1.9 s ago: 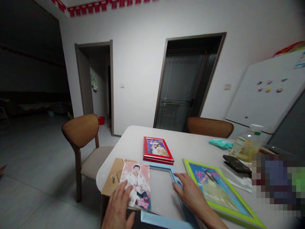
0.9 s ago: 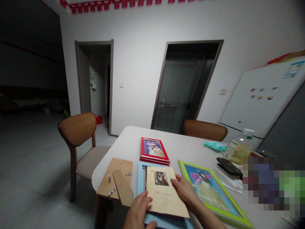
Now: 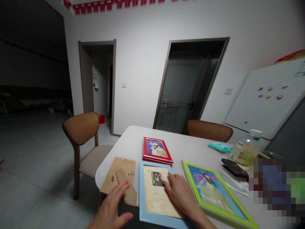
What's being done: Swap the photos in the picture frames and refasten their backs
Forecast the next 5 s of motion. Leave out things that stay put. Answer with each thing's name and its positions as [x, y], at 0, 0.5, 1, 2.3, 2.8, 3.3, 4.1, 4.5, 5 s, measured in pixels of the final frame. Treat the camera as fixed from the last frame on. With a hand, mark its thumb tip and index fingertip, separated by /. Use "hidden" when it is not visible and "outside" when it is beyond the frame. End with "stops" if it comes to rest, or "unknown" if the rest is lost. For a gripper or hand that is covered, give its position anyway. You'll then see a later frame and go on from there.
light blue picture frame: [161, 190] [161, 190] [161, 190] [155, 188] [153, 187] [154, 188] [153, 189] stops
blue frame's brown backing board: [120, 178] [120, 178] [121, 179] [155, 187] [153, 186] [153, 188] [153, 184] [152, 189] [151, 191]
left hand: [129, 212]/[130, 185] outside/[158, 205] [111, 200]/[117, 180] [154, 226]/[155, 211] [151, 224]/[152, 207] [152, 223]/[152, 210] [150, 227]/[151, 213] [152, 228]/[151, 211] outside/[152, 212]
right hand: [166, 180]/[168, 180] [164, 185]/[163, 183] [145, 183]/[143, 177] [164, 210]/[158, 203] [160, 208]/[154, 198] [167, 185]/[163, 186] [142, 189]/[140, 191] [142, 181]/[143, 182] [149, 167]/[151, 168]

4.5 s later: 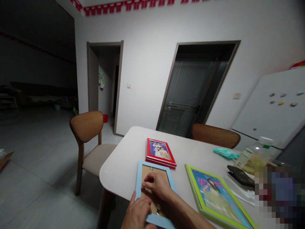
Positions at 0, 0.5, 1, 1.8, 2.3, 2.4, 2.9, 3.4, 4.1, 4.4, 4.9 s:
light blue picture frame: [156, 190] [156, 190] [156, 192] [164, 173] [221, 184] [224, 188] [225, 192] [221, 194] stops
pink portrait photo: hidden hidden hidden hidden [221, 183] [224, 186] [228, 191] [221, 194] stops
blue frame's brown backing board: [155, 188] [154, 191] [155, 191] [161, 171] hidden hidden hidden hidden hidden hidden hidden
large red picture frame: [160, 151] [160, 151] [160, 151] [160, 151] [160, 151] [160, 151] [160, 151] [164, 150] [158, 191] [156, 193] [156, 194]
left hand: [155, 227]/[154, 210] [154, 228]/[156, 211] outside/[156, 208] [163, 203]/[165, 194] [204, 201]/[198, 184] [209, 207]/[206, 190] [172, 192]/[172, 180] [152, 178]/[153, 166] [146, 187]/[141, 171] [138, 189]/[134, 172] [138, 194]/[138, 176]
right hand: [146, 180]/[146, 182] [152, 167]/[154, 168] [152, 167]/[154, 169] [178, 177]/[173, 178] [229, 181]/[223, 180] [234, 184]/[228, 185] [192, 166]/[192, 162] [177, 154]/[178, 154] [142, 221]/[132, 198] [144, 219]/[136, 198] [166, 186]/[162, 184]

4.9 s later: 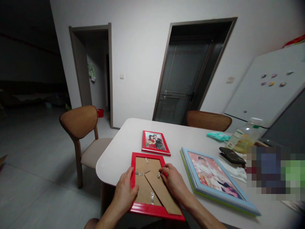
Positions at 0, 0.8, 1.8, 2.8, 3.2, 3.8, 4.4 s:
large red picture frame: [152, 182] [153, 180] [153, 178] [156, 179] [160, 175] [160, 176] [161, 181]
purple wedding photo: hidden hidden hidden [156, 178] [159, 172] [138, 168] [134, 176]
large red frame's brown backing board: [152, 181] [150, 179] [153, 179] [117, 167] [111, 171] stops
left hand: [135, 184]/[134, 167] [135, 183]/[133, 166] [137, 180]/[134, 165] [106, 162]/[105, 161] [133, 176]/[134, 164] [133, 168]/[133, 153] [120, 188]/[123, 173]
right hand: [162, 173]/[158, 173] [148, 162]/[146, 162] [158, 185]/[153, 174] [171, 177]/[170, 163] [174, 166]/[175, 156] [170, 165]/[171, 152] [175, 177]/[172, 168]

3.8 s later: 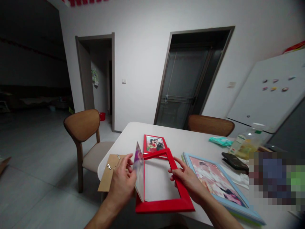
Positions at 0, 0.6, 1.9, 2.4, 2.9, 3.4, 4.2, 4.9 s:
large red picture frame: [161, 180] [162, 186] [161, 185] [161, 185] [161, 185] [161, 185] [161, 185] [157, 180]
purple wedding photo: [139, 172] [135, 179] [164, 182] [162, 182] [160, 184] [160, 184] [160, 173] hidden
large red frame's brown backing board: [112, 172] [112, 172] [112, 172] [112, 172] [112, 172] [112, 172] [134, 172] [157, 180]
left hand: [134, 171]/[134, 156] [121, 192]/[125, 176] [147, 196]/[143, 178] [151, 221]/[157, 201] [151, 217]/[157, 205] [150, 220]/[158, 204] [126, 190]/[128, 179] [156, 218]/[154, 198]
right hand: [171, 169]/[172, 157] [176, 182]/[173, 173] unknown

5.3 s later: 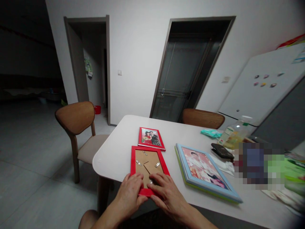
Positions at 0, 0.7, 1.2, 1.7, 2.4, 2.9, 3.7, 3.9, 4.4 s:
large red picture frame: [149, 169] [151, 171] [149, 172] [150, 172] [149, 172] [167, 160] [206, 166] [205, 166] [206, 168]
large red frame's brown backing board: [149, 168] [150, 170] [149, 170] [149, 171] [148, 171] [165, 155] hidden hidden hidden
left hand: [146, 199]/[146, 186] [146, 200]/[146, 185] [145, 201]/[145, 186] [144, 202]/[145, 187] [145, 205]/[146, 180] [161, 187]/[159, 183] [194, 175]/[193, 161] [176, 173]/[174, 161] [147, 166]/[148, 156]
right hand: [152, 197]/[147, 189] [158, 168]/[157, 171] [144, 167]/[138, 165] [144, 160]/[142, 158] [147, 146]/[148, 151] [167, 164]/[156, 169] [216, 159]/[215, 159] [205, 152]/[203, 147] [151, 149]/[149, 147]

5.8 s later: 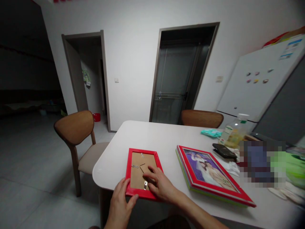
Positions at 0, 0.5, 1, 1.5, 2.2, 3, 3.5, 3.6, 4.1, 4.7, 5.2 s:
small red picture frame: [144, 172] [144, 173] [144, 173] [144, 173] [144, 174] [147, 173] [147, 173] [147, 173] [145, 170] [147, 168] [151, 175]
photo of couple in red dress and dark suit: hidden hidden hidden hidden hidden hidden [150, 170] [149, 170] [147, 169] [152, 165] [127, 167]
small brown backing board: [143, 170] [142, 171] [142, 171] [141, 173] [143, 174] [134, 163] [112, 167] [112, 168] [106, 168] stops
left hand: [133, 194]/[131, 180] [139, 200]/[140, 191] [137, 201]/[138, 188] [138, 200]/[137, 181] [138, 200]/[138, 182] [130, 166]/[130, 161] [104, 167]/[103, 161] [104, 167]/[102, 158] [151, 196]/[146, 175] [153, 187]/[147, 169] [119, 172]/[116, 160]
right hand: [151, 185]/[143, 176] [142, 185]/[139, 181] [134, 164]/[135, 166] [143, 158]/[141, 156] [156, 167]/[152, 166] [147, 164]/[145, 157] [159, 174]/[158, 167] [156, 173]/[157, 165] [154, 170]/[152, 163] [162, 160]/[157, 156] [167, 170]/[165, 162]

